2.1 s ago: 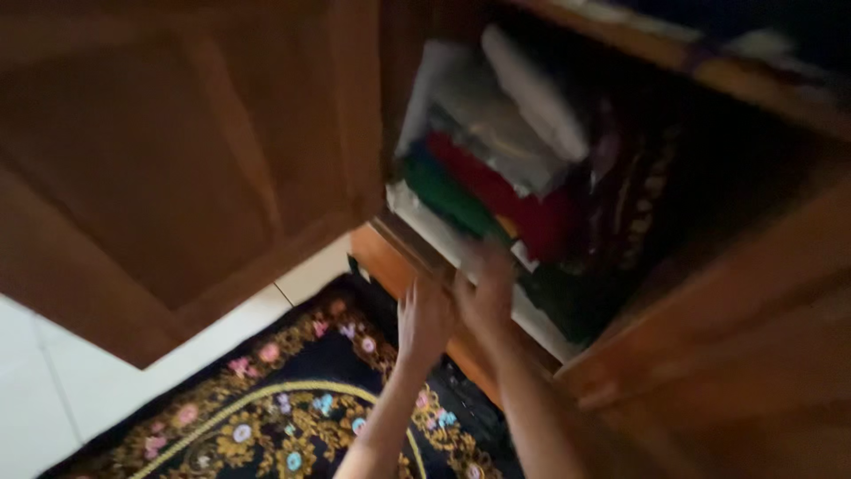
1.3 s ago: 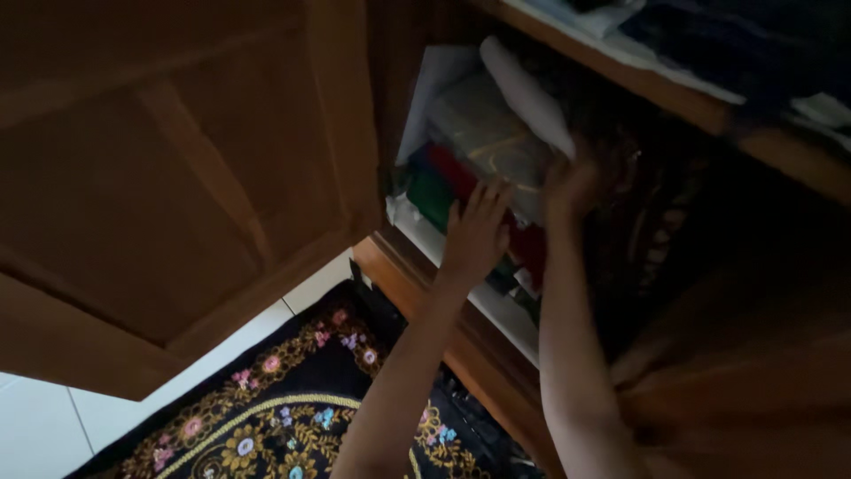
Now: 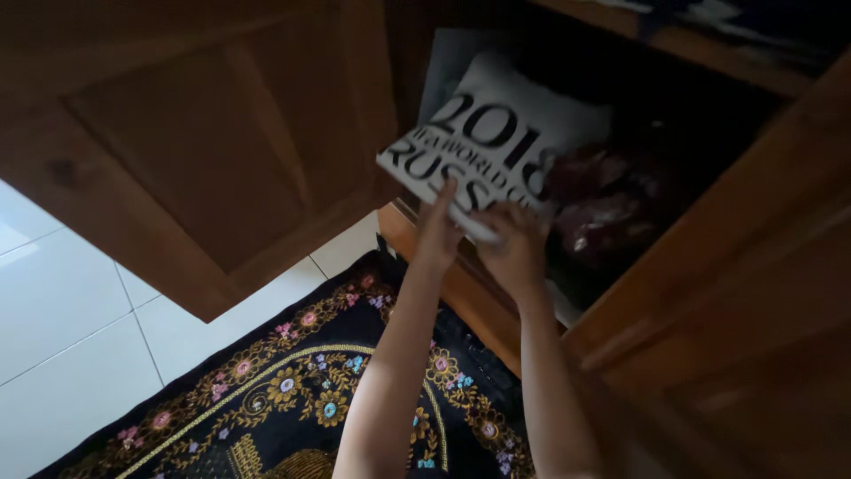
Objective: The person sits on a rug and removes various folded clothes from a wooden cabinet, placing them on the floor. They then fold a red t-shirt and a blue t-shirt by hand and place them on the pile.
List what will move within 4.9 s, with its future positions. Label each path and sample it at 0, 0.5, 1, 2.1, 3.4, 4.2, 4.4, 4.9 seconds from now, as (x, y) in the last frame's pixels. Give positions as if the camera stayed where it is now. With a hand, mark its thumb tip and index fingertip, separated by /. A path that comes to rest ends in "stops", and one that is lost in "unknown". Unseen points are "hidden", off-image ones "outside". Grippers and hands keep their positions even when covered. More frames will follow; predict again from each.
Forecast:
white 2018 World Cup t-shirt: (485, 146) (453, 228) (378, 363) outside outside stops
grey t-shirt with gold lettering: hidden hidden (360, 324) (387, 316) (387, 316) (343, 359) (310, 415) outside
left hand: (449, 181)/(455, 177) (428, 293)/(415, 268) (363, 378)/(354, 357) outside (388, 401)/(367, 377) (352, 367)/(345, 365) (332, 401)/(334, 393) outside
right hand: (477, 238)/(474, 216) (454, 334)/(460, 302) (455, 360)/(465, 338) (240, 476)/(231, 428) (405, 356)/(419, 325) (400, 372)/(381, 360) (370, 432)/(335, 429) outside

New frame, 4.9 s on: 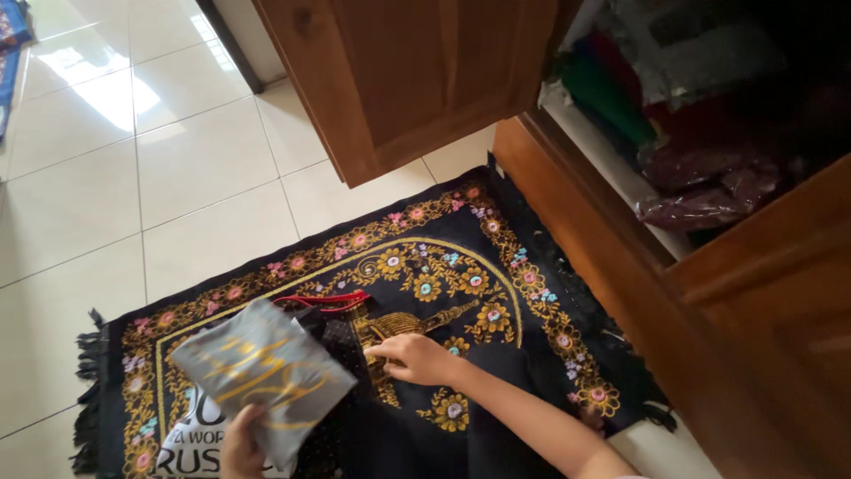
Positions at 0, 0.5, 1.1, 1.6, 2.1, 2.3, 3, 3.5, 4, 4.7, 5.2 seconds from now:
grey t-shirt with gold lettering: (263, 377) (233, 401) (238, 386) stops
maroon patterned cloth in plastic: (707, 186) (707, 186) (707, 186) (707, 186) (695, 172) (690, 176) (672, 172) (582, 250) (503, 302) (332, 278) (294, 271)
left hand: (260, 400)/(268, 386) (257, 403)/(192, 399) (566, 287)/(553, 234) (622, 233)/(630, 221) (609, 192)/(636, 206) (589, 188)/(635, 205) (575, 174)/(627, 191) (530, 241)/(546, 243) (481, 327)/(475, 292) (333, 297)/(300, 286) (314, 282)/(271, 287)
right hand: (387, 370)/(365, 352) (402, 363)/(386, 348) (609, 260)/(603, 221) (687, 180)/(682, 128) (674, 180)/(680, 146) (678, 178)/(672, 155) (648, 154)/(641, 144) (585, 310)/(569, 290) (541, 378)/(526, 369) (406, 344)/(381, 322) (393, 313)/(367, 283)

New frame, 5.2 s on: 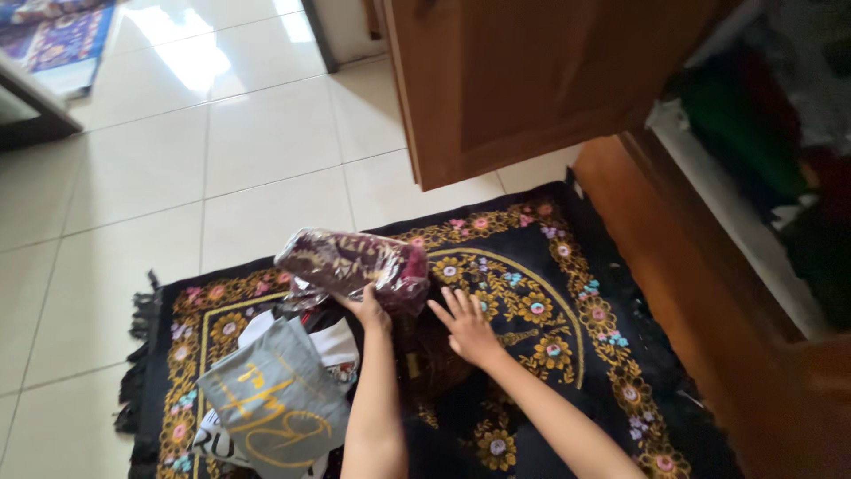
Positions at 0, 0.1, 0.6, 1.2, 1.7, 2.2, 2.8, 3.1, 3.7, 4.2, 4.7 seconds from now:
maroon patterned cloth in plastic: (354, 266) (350, 266) (362, 275) (382, 277) stops
grey garment in plastic packaging: outside outside outside outside outside outside (625, 261) (586, 278) (515, 311) (538, 326) (599, 344)
left hand: (374, 283)/(329, 281) (371, 286)/(327, 290) (412, 299)/(370, 301) (589, 298)/(565, 276) (672, 251)/(657, 241) (693, 210)/(699, 201) (586, 290)/(585, 268) (547, 313)/(551, 289) (491, 344)/(487, 311) (516, 354)/(513, 326) (574, 360)/(564, 330)
right hand: (453, 333)/(432, 298) (446, 330)/(423, 297) (478, 333)/(464, 296) (793, 187)/outside (838, 147)/outside (831, 206)/outside (644, 354)/(655, 322) (612, 387)/(619, 355) (575, 374)/(591, 343) (623, 363)/(594, 346) (659, 388)/(644, 372)

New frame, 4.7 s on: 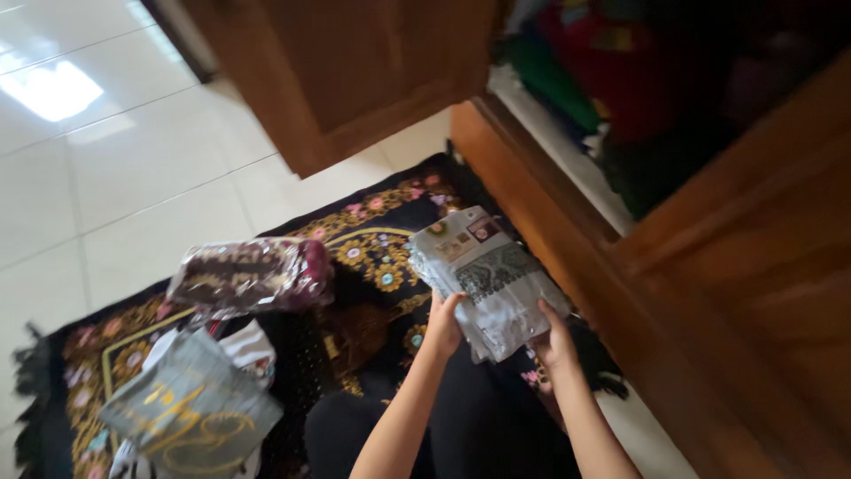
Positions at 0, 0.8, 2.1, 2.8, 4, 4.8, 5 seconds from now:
grey garment in plastic packaging: (485, 279) (220, 286) stops
red t-shirt with colorful wheel print: (618, 67) (618, 67) (618, 67) (631, 33) (599, 145) (538, 205) (491, 226)
left hand: (463, 297)/(454, 274) (227, 305)/(216, 296) (482, 247)/(440, 224) (536, 210)/(522, 189) (554, 175)/(533, 172) (504, 233)/(479, 215) (467, 244)/(443, 220)
right hand: (541, 304)/(531, 296) (339, 266)/(367, 238) (542, 193)/(557, 177) (630, 97)/(642, 80) (577, 239)/(577, 215) (530, 298)/(520, 272) (493, 303)/(481, 280)

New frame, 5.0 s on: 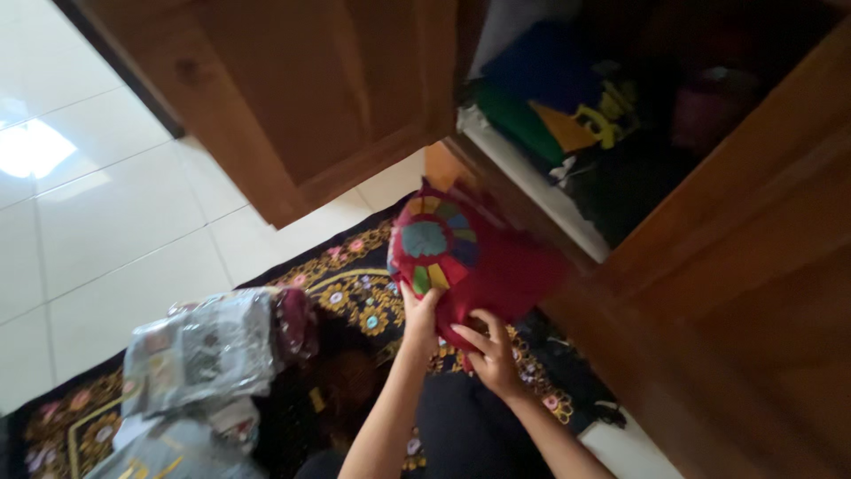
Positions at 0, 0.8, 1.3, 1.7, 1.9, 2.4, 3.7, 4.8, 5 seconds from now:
red t-shirt with colorful wheel print: (465, 266) (331, 340) (329, 352) (322, 342) stops
blue t-shirt with yellow lettering: (556, 87) (556, 87) (556, 87) (556, 87) (556, 87) (556, 87) (565, 77) (494, 171) (441, 204)
left hand: (440, 289)/(416, 266) (301, 374)/(269, 359) (306, 371)/(245, 385) (331, 363)/(272, 350) (360, 340)/(309, 316) (492, 258)/(460, 215) (536, 183)/(538, 162) (478, 194)/(465, 176) (441, 230)/(425, 199)
right hand: (471, 348)/(456, 326) (326, 426)/(310, 409) (331, 424)/(324, 398) (352, 391)/(346, 371) (375, 361)/(371, 342) (523, 215)/(529, 201) (565, 150)/(581, 127) (489, 240)/(498, 230) (454, 277)/(464, 264)

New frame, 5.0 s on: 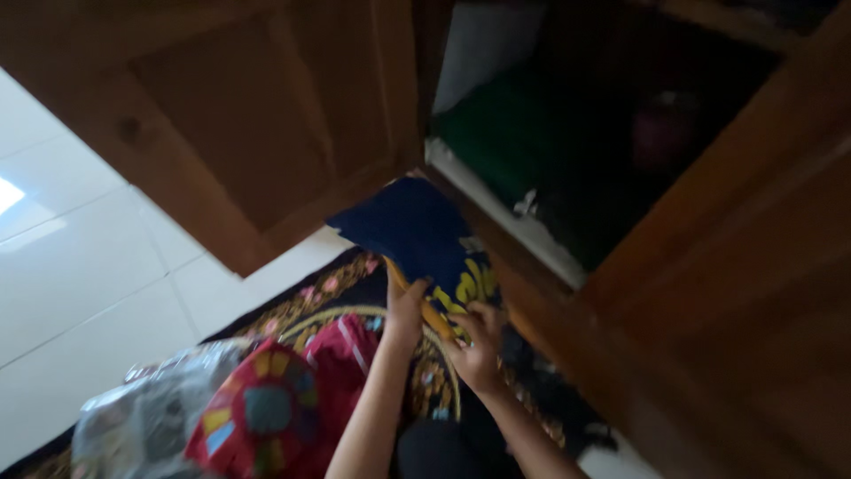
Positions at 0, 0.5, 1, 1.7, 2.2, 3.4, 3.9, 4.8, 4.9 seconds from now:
blue t-shirt with yellow lettering: (425, 250) (323, 380) (309, 396) stops
folded green garment: (503, 133) (503, 133) (503, 133) (503, 133) (508, 134) (456, 272) (352, 367) (316, 416) (316, 416)
left hand: (427, 281)/(409, 249) (326, 414)/(302, 384) (366, 373)/(322, 347) (483, 277)/(463, 237) (481, 252)/(477, 231) (433, 292)/(431, 272) (341, 381)/(344, 359) (342, 391)/(302, 366) (379, 370)/(350, 336)
right hand: (444, 329)/(453, 317) (349, 476)/(347, 455) (415, 369)/(418, 351) (499, 208)/(514, 167) (523, 196)/(530, 171) (473, 357)/(481, 320) (396, 413)/(390, 384) (388, 412)/(379, 379) (412, 373)/(406, 341)

